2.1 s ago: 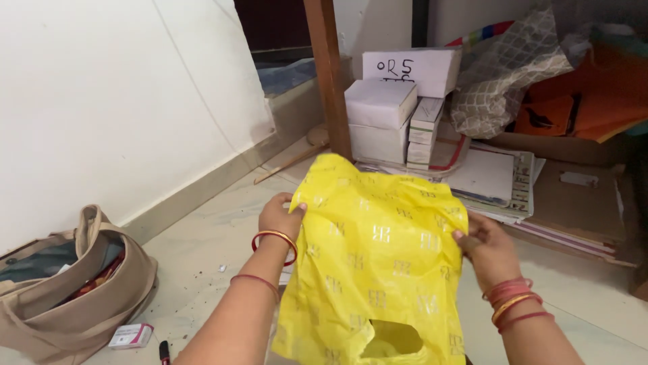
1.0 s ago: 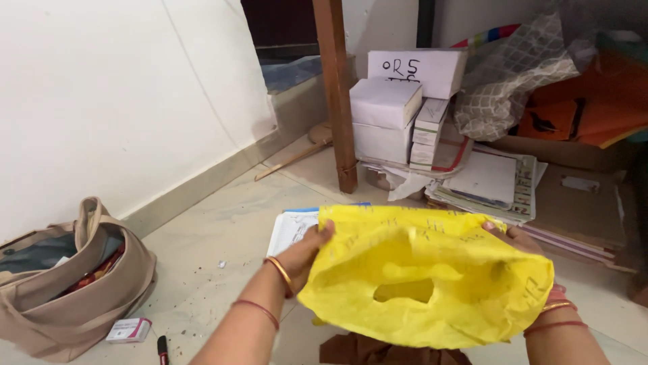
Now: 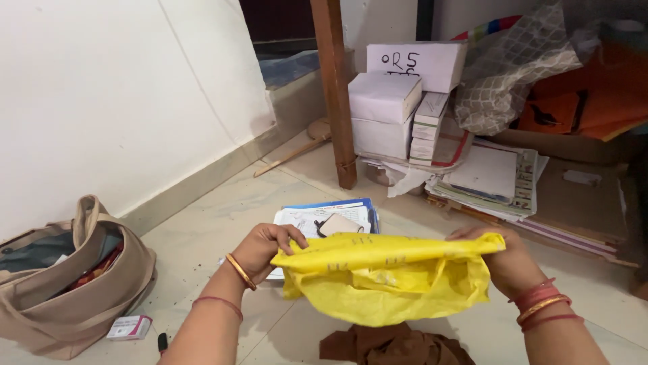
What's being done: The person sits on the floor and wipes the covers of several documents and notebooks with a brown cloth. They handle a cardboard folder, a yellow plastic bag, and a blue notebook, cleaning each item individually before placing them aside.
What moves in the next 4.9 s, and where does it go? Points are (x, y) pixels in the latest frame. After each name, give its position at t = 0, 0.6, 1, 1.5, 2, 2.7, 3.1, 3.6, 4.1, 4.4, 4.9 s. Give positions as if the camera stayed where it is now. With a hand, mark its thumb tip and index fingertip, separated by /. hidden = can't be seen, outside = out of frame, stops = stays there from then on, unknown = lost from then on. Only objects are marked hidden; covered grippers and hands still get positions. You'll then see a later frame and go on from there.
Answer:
yellow plastic bag: (385, 274) (349, 225) (343, 223) (402, 263) (563, 205) outside outside outside outside outside hidden
left hand: (291, 248)/(288, 248) (324, 212)/(332, 197) (344, 217)/(327, 197) (427, 231)/(399, 210) (568, 225)/(546, 186) outside outside outside outside outside (386, 160)/(391, 130)
right hand: (464, 250)/(460, 245) (424, 250)/(413, 244) (420, 268)/(391, 236) (420, 265)/(417, 229) (581, 228)/(552, 191) outside outside outside outside outside (512, 187)/(527, 160)

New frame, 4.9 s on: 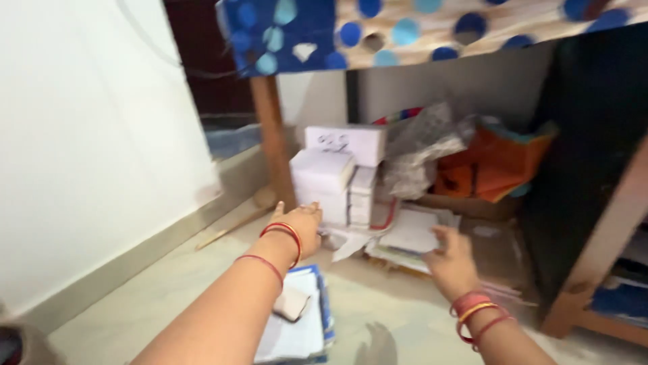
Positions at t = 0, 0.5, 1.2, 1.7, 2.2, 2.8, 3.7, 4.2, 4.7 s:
brown cloth: hidden outside (244, 301) outside hidden hidden hidden hidden outside
small beige zip purse: (291, 302) (291, 302) (291, 302) (291, 302) (284, 308) outside (30, 363) stops
small pink and white medicine box: outside outside outside outside outside outside outside outside (261, 344)
left hand: (315, 237)/(319, 208) (209, 332)/(205, 312) (226, 346)/(216, 326) (218, 355)/(214, 326) (31, 321)/(27, 315) outside outside outside/(11, 336) (220, 310)/(225, 298)
right hand: (428, 255)/(436, 229) outside (255, 315)/(261, 300) outside (294, 311)/(296, 307) outside outside outside (253, 332)/(244, 341)

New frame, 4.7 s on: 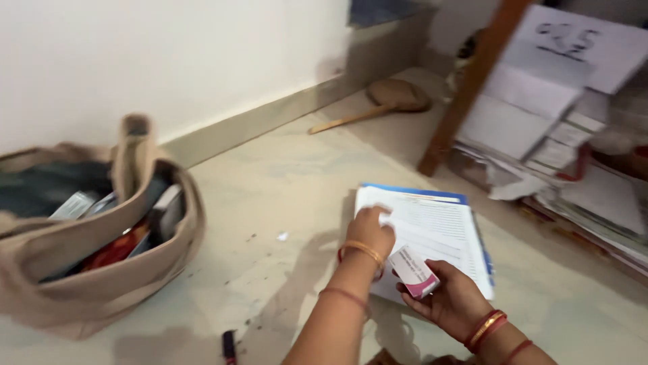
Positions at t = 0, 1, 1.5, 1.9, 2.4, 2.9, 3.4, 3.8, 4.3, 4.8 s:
small pink and white medicine box: (413, 271) (510, 181) (510, 181) (510, 181) (461, 179) (462, 168) (576, 61) (581, 65) stops
stapled white printed forms: (405, 266) (405, 266) (405, 266) (405, 266) (405, 266) (405, 266) (405, 266) (405, 266) (418, 279) (421, 267)
left hand: (385, 224)/(387, 211) (495, 238)/(501, 236) (422, 253)/(425, 248) (429, 235)/(430, 217) (442, 244)/(425, 197) (444, 241)/(425, 196) (440, 240)/(423, 195) (438, 244)/(423, 198) (436, 235)/(411, 199) (394, 248)/(370, 231)
right hand: (431, 262)/(408, 265) (633, 194)/(595, 190) (550, 283)/(532, 280) (518, 255)/(509, 254) (454, 187)/(455, 173) (450, 177)/(461, 161) (575, 65)/(596, 58) (486, 198)/(488, 182) (474, 289)/(473, 280) (475, 285)/(479, 266)

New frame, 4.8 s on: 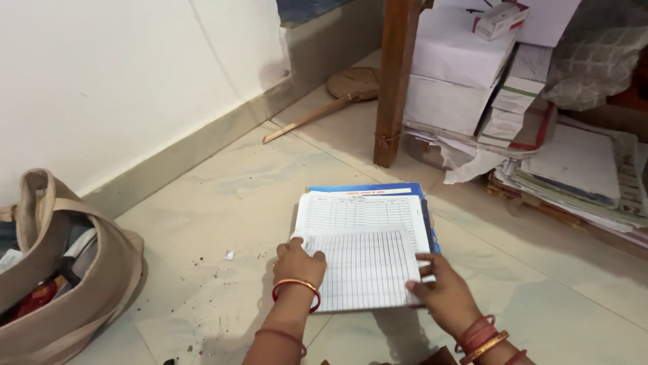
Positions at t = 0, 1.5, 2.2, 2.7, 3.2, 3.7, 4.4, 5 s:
brown cloth: (435, 359) hidden (431, 336) (428, 288) (378, 247) (380, 248) (383, 247) (357, 239)
stapled white printed forms: (361, 269) (377, 262) (365, 242) (365, 242) (365, 242) (330, 257) (330, 247) (314, 236)
stack of white register sheets: (361, 218) (363, 270) (304, 217) stops
left hand: (319, 255)/(298, 239) (323, 253)/(306, 234) (380, 316)/(371, 248) (363, 280)/(365, 255) (332, 250)/(313, 226) (321, 240)/(300, 234) (328, 239)/(316, 233) (309, 225)/(297, 219)
right hand: (407, 284)/(416, 262) (429, 264)/(448, 266) (436, 350)/(435, 344) (478, 253)/(461, 251) (369, 282)/(376, 246) (371, 281)/(379, 248) (382, 271)/(378, 246) (361, 266)/(355, 243)

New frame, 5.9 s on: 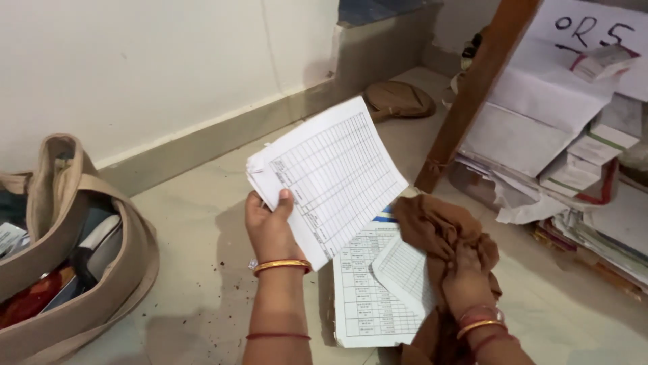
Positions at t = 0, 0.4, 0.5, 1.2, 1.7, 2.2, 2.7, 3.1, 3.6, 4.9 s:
brown cloth: (446, 259) (351, 313) (367, 320) (445, 354) stops
stapled white printed forms: (329, 177) (346, 180) (352, 181) (411, 220) (406, 279) (396, 286) (483, 282) outside outside outside
stack of white register sheets: (383, 284) (383, 284) (383, 284) (383, 284) (404, 277) (406, 285) (631, 318) outside outside outside
left hand: (286, 190)/(278, 181) (300, 187)/(290, 179) (305, 189)/(295, 181) (335, 211)/(333, 198) (350, 265)/(316, 246) (350, 258)/(320, 242) (447, 258)/(413, 213) (640, 235)/(573, 177) outside outside
right hand: (453, 262)/(459, 242) (329, 337)/(319, 316) unknown

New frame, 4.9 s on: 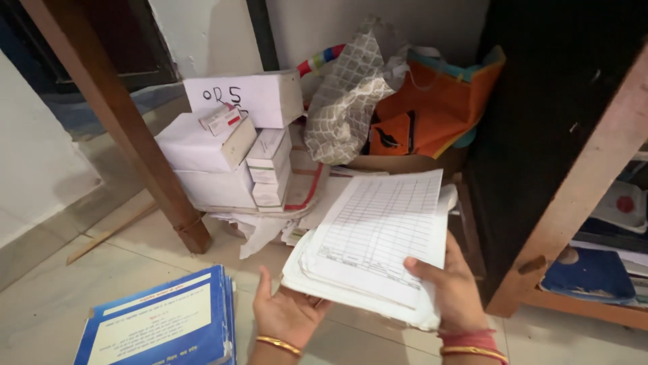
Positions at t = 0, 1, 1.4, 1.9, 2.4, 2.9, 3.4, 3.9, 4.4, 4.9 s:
stapled white printed forms: (380, 231) (363, 256) (355, 218) (395, 222) (443, 240) (436, 213) stops
stack of white register sheets: (370, 245) (360, 261) (359, 225) (399, 229) (448, 245) (442, 218) stops
blue notebook: (157, 326) (157, 326) (157, 326) (157, 326) (157, 326) (157, 326) (157, 326) (157, 326) (152, 346) (162, 353)
left hand: (262, 265)/(303, 253) (315, 298)/(303, 279) (312, 264)/(300, 246) (356, 259)/(344, 244) (410, 258)/(398, 253) (398, 256)/(392, 258) (323, 247)/(326, 244) (126, 332)/(109, 322) outside outside
right hand: (407, 260)/(418, 224) (392, 284)/(405, 248) (403, 263)/(383, 240) (416, 264)/(430, 242) (458, 274)/(472, 258) (440, 236)/(446, 235) (415, 267)/(425, 268) (290, 284)/(318, 273) (190, 349)/(226, 316) (207, 347)/(245, 329)

